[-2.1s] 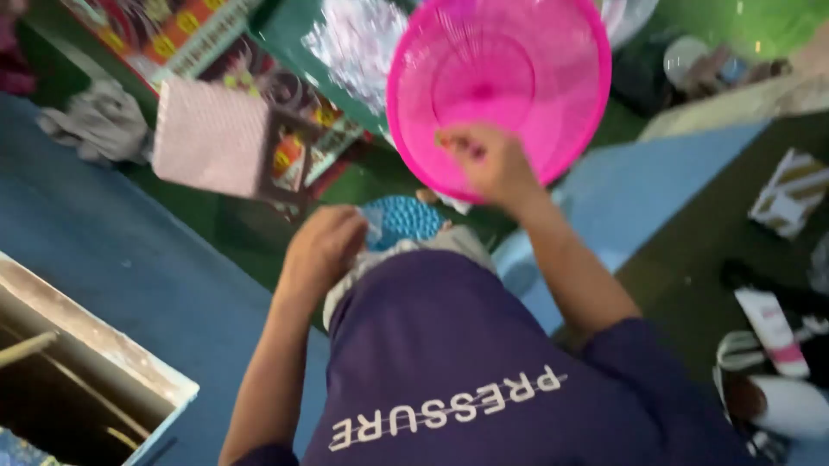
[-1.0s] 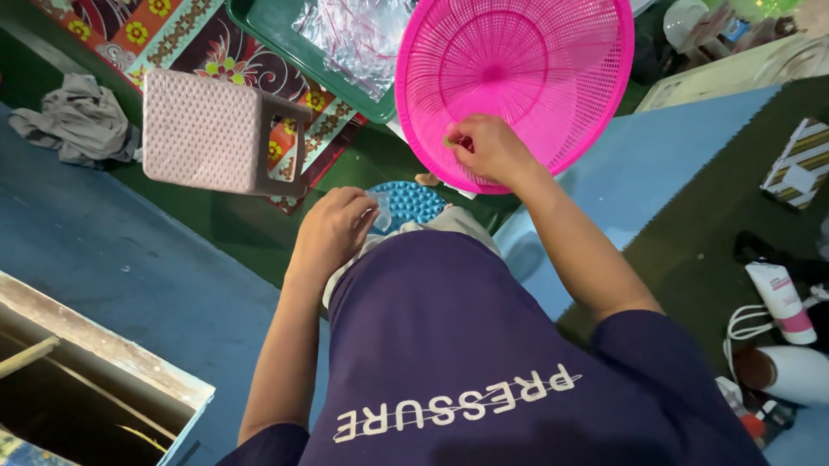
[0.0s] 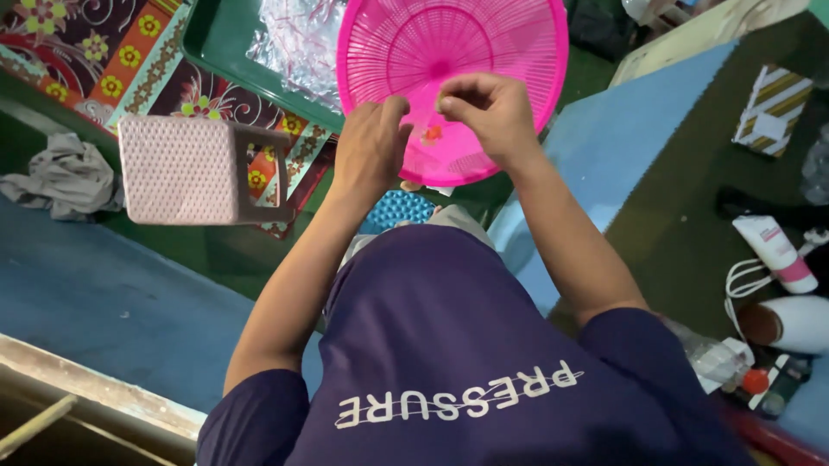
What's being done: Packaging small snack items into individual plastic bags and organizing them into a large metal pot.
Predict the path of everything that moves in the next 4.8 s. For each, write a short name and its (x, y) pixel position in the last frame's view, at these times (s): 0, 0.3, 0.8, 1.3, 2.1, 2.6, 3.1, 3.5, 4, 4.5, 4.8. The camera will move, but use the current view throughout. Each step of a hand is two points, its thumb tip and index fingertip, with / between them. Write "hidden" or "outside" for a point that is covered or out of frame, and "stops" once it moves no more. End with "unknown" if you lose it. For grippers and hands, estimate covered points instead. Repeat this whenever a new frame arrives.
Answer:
small clear zip bag: hidden hidden hidden hidden hidden hidden hidden hidden (262, 46) (422, 231) (404, 225)
left hand: (407, 130)/(402, 113) (412, 129)/(402, 111) (411, 123)/(408, 128) (418, 140)/(423, 115) (393, 147)/(381, 121) (337, 188)/(327, 172) (309, 68)/(296, 58) (308, 46)/(309, 46) (279, 55)/(267, 42) (413, 239)/(414, 229) (394, 245)/(397, 211)
right hand: (438, 103)/(439, 91) (420, 113)/(415, 105) (415, 139)/(433, 108) (429, 135)/(434, 128) outside (527, 139)/(528, 122) (513, 238)/(510, 238) (457, 254)/(460, 248) (481, 241)/(482, 233) (428, 227)/(421, 222) (415, 222)/(416, 208)

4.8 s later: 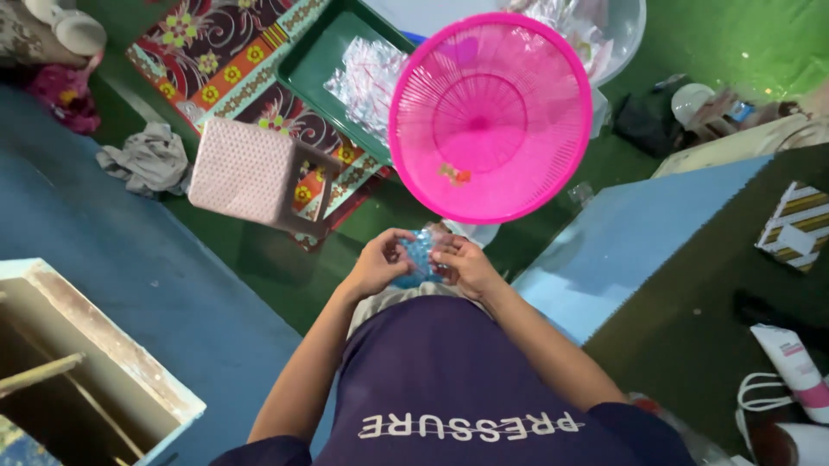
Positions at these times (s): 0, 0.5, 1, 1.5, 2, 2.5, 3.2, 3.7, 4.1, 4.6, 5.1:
small clear zip bag: (421, 254) (368, 249) (366, 245) (385, 241) (385, 246) (353, 252) (378, 256) (386, 249) (374, 239) (377, 189) (455, 154)
small bunch of colorful snacks: (455, 173) (455, 173) (455, 173) (455, 173) (455, 173) (455, 173) (463, 179) (464, 180) (465, 182) (466, 183) (484, 158)
left hand: (408, 268)/(417, 239) (355, 256)/(357, 228) (357, 246)/(358, 241) (401, 256)/(395, 252) (381, 250)/(378, 250) (340, 262)/(348, 262) (373, 254)/(369, 257) (380, 245)/(377, 243) (368, 235)/(367, 232) (365, 184)/(366, 182) (447, 151)/(444, 152)
right hand: (432, 254)/(436, 241) (383, 240)/(383, 235) (375, 239)/(374, 235) (396, 253)/(398, 245) (394, 244)/(394, 240) (364, 250)/(365, 248) (486, 185)/(459, 180) (429, 217)/(444, 174) (453, 198)/(454, 195) (455, 193)/(457, 191) (479, 149)/(477, 159)

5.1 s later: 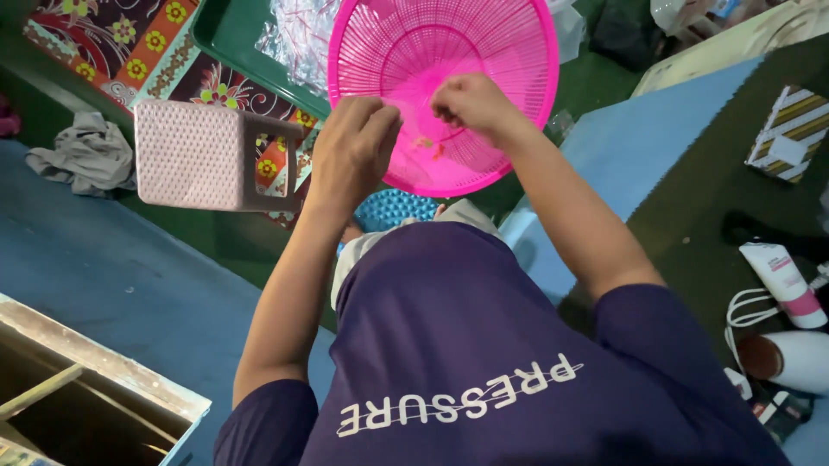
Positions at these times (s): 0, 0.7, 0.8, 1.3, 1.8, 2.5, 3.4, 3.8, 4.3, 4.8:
small clear zip bag: (407, 119) (416, 119) (416, 119) (411, 130) (414, 141) (412, 157) hidden hidden hidden hidden
small bunch of colorful snacks: (444, 113) (414, 95) (413, 96) hidden hidden hidden hidden hidden hidden hidden
left hand: (397, 117)/(393, 119) (411, 121)/(402, 101) (410, 123)/(403, 102) (399, 123)/(390, 126) (402, 128)/(396, 129) (404, 162)/(413, 144) (379, 242)/(376, 234) (314, 187)/(316, 186) (302, 36)/(288, 39) (251, 17)/(244, 20)
right hand: (438, 102)/(436, 116) (421, 101)/(401, 95) (424, 104)/(400, 95) (437, 108)/(422, 98) (420, 145)/(421, 109) (410, 163)/(412, 159) (576, 9)/outside (472, 238)/(484, 248) (469, 253)/(474, 260) (461, 250)/(465, 249)

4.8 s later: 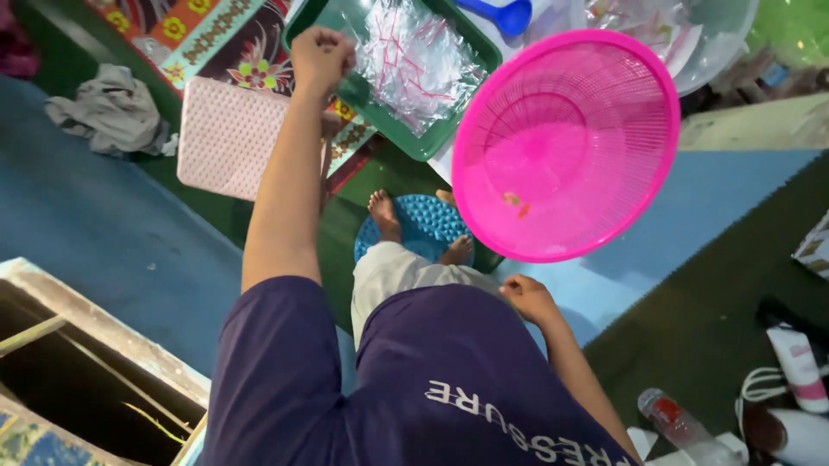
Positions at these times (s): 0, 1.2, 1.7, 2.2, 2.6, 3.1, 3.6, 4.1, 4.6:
small clear zip bag: hidden (410, 219) (414, 247) (455, 261) (433, 255) (400, 265) (421, 232) (445, 249) (428, 239)
left hand: (351, 41)/(345, 44) (401, 212)/(401, 201) (401, 251)/(401, 240) (456, 268)/(455, 261) (435, 255)/(426, 254) (383, 274)/(391, 268) (409, 245)/(414, 241) (438, 262)/(440, 260) (420, 251)/(423, 246)
right hand: (502, 290)/(504, 288) (415, 278)/(436, 222) (425, 246)/(428, 240) (456, 267)/(463, 260) (442, 252)/(442, 261) (413, 258)/(419, 260) (574, 217)/(563, 203) (550, 206)/(510, 199) (502, 233)/(501, 195)

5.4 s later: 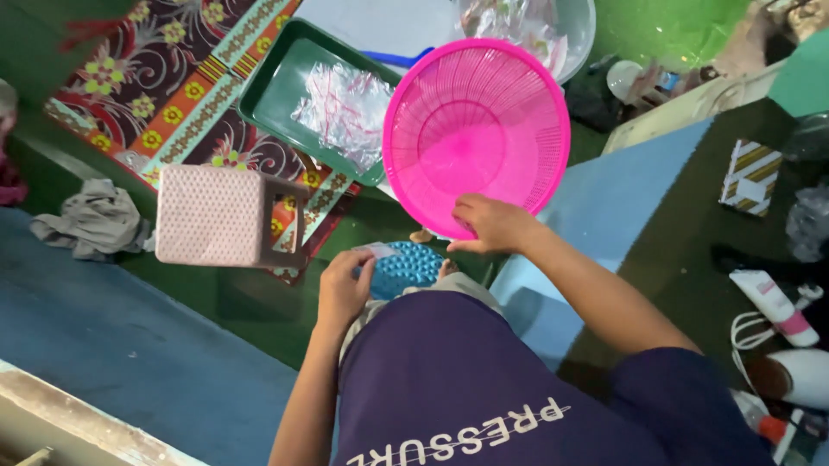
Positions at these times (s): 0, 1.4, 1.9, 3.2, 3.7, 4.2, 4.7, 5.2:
small clear zip bag: (376, 251) (385, 225) (424, 177) (445, 199) (441, 197) (449, 190) (471, 199) (508, 220)
left hand: (374, 259)/(374, 255) (381, 244)/(378, 239) (420, 183)/(410, 188) (439, 185)/(431, 171) (436, 187)/(427, 173) (444, 193)/(440, 174) (459, 201)/(466, 194) (492, 223)/(496, 223)
right hand: (453, 252)/(456, 216) (463, 131)/(465, 153) (481, 167)/(474, 171) (462, 250)/(488, 229) (473, 221)/(469, 214) (463, 182)/(463, 170) (480, 195)/(481, 190) (515, 214)/(521, 217)

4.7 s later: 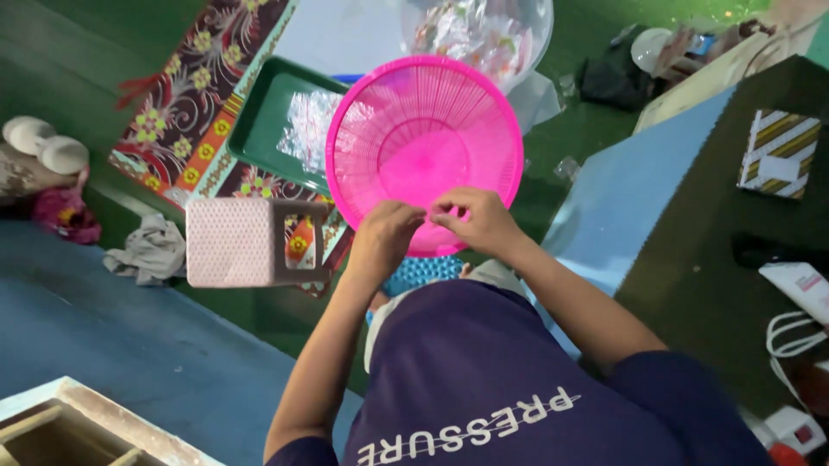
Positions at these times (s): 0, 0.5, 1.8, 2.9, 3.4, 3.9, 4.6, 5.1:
pink plastic colander: (424, 155) (424, 155) (481, 182) (259, 136) hidden hidden hidden hidden
small clear zip bag: (429, 220) (463, 240) hidden hidden hidden hidden hidden hidden
translucent plastic tub: hidden hidden hidden (420, 174) (438, 186) (431, 156) stops
left hand: (420, 222)/(426, 214) (452, 242)/(456, 242) (336, 153)/(325, 144) (248, 137)/(221, 129) unknown
right hand: (433, 217)/(434, 211) (466, 234)/(472, 237) (573, 232)/(542, 225) (484, 213)/(488, 203) (502, 221)/(502, 219) (431, 209)/(439, 208) (420, 203)/(428, 179) (500, 138)/(512, 128)

